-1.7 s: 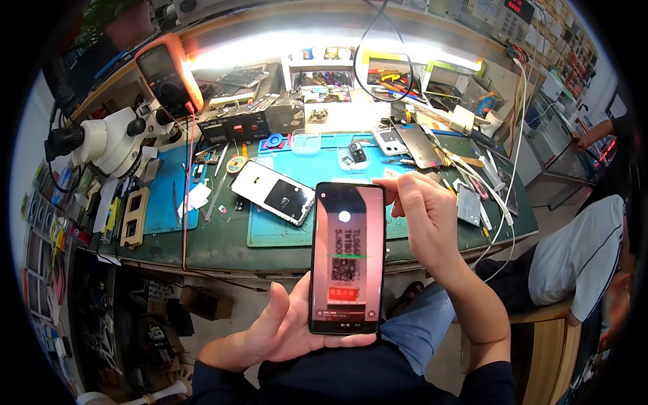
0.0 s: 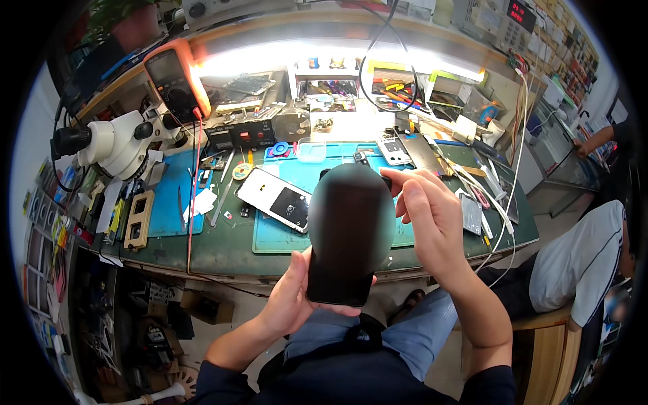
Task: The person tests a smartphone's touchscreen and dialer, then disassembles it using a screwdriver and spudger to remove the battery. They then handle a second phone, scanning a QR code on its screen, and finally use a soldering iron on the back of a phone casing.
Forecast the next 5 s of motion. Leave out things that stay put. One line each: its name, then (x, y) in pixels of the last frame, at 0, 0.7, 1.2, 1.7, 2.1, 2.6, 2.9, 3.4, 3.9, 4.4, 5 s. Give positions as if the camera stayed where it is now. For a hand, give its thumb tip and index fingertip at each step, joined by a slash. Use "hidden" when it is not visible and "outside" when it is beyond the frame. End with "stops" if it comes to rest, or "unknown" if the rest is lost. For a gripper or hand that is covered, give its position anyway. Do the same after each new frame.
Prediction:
black smartphone with lit screen: (345, 239) (354, 230) (356, 232) (358, 232) (358, 232) (359, 233) (358, 233) (359, 234) (353, 237) (335, 238) (172, 213)
left hand: (291, 246)/(350, 242) (324, 245)/(361, 236) (321, 241)/(363, 239) (319, 240)/(364, 238) (336, 251)/(359, 234) (348, 266)/(356, 235) (348, 266)/(355, 235) (353, 290)/(359, 236) (347, 303)/(352, 236) (314, 280)/(327, 236) (128, 216)/(156, 220)
right hand: (407, 184)/(387, 176) (403, 190)/(392, 168) (403, 190)/(392, 169) (403, 191)/(392, 170) (403, 191)/(393, 170) (404, 192)/(394, 171) (408, 191)/(393, 171) (404, 190)/(392, 170) (396, 185)/(383, 170) (381, 187)/(366, 169) (374, 250)/(390, 236)

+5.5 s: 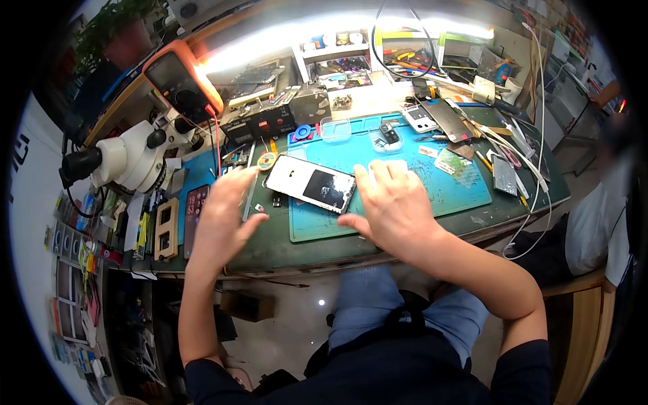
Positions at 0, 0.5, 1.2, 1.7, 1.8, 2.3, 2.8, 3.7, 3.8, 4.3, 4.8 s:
silver and black phone frame without screen: (312, 184) (310, 188) (315, 198) (385, 174) (378, 150) (394, 195) (389, 193) stops
phone display panel with white back and flex cable: (401, 208) (394, 200) (490, 134) (547, 169) stops
green corded rotary tool with thin metal tip: hidden hidden hidden hidden hidden hidden hidden hidden (142, 255) (243, 266) (431, 213)
left hand: (257, 215)/(253, 172) (278, 197)/(322, 158) (289, 229)/(320, 157) (356, 207)/(375, 134) (356, 189)/(364, 125) (379, 225)/(389, 163) (262, 215)/(272, 200) (163, 234)/(156, 236) (160, 240)/(153, 241) (251, 290)/(217, 265) (240, 266)/(205, 232)
right hand: (355, 224)/(368, 183) (404, 260)/(396, 227) (512, 159)/(508, 144) (558, 182)/(555, 164) (563, 181)/(560, 161) (463, 168)/(451, 163) (515, 185)/(513, 167) (510, 181)/(511, 166) (510, 178)/(514, 166) (459, 227)/(454, 203) (425, 210)/(424, 206)

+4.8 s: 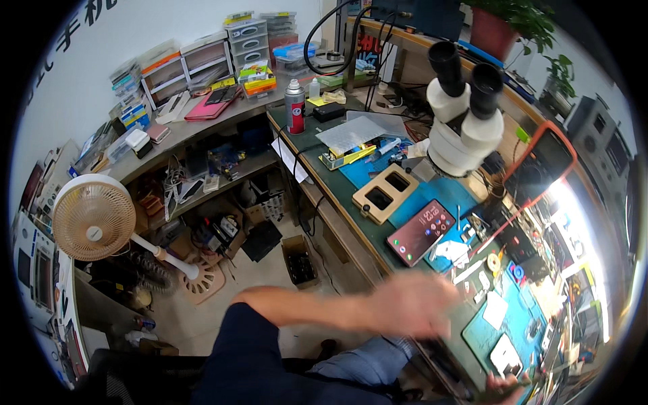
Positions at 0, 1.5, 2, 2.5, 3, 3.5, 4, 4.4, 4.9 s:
silver and black phone frame without screen: (506, 357) (506, 357) (506, 357) (506, 357) (506, 357) (506, 357) (504, 362) (522, 341) (519, 340)
green corded rotary tool with thin metal tip: (505, 392) hidden hidden hidden outside outside outside outside outside
left hand: (439, 318)/(465, 281) (457, 129)/(455, 129) (457, 130)/(451, 129) (452, 118)/(448, 113) (416, 123)/(415, 118) (387, 187)/(392, 174) (469, 360)/(508, 328) (542, 305)/(540, 299) (538, 294)/(538, 302)

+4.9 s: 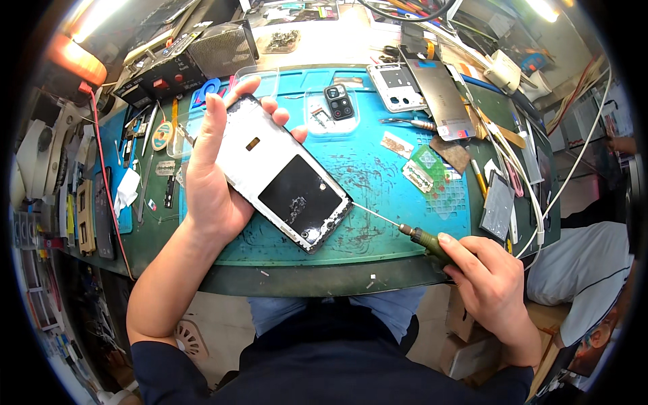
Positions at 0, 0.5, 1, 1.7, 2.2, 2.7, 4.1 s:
silver and black phone frame without screen: (278, 172) (277, 171) (278, 173) (277, 175) (274, 179) (265, 265) (268, 273)
green corded rotary tool with thin metal tip: (433, 246) (433, 248) (425, 257) (413, 273) (401, 291) (423, 288) (404, 303)
left hand: (197, 99)/(260, 81) (185, 106)/(259, 79) (188, 105)/(258, 80) (189, 100)/(253, 87) (184, 110)/(248, 91) (282, 333)/(166, 240) (288, 337)/(178, 274)
right hand: (454, 270)/(444, 239) (458, 269)/(443, 241) (452, 279)/(435, 252) (442, 292)/(424, 270) (426, 310)/(411, 287) (436, 310)/(435, 282) (420, 322)/(415, 300)

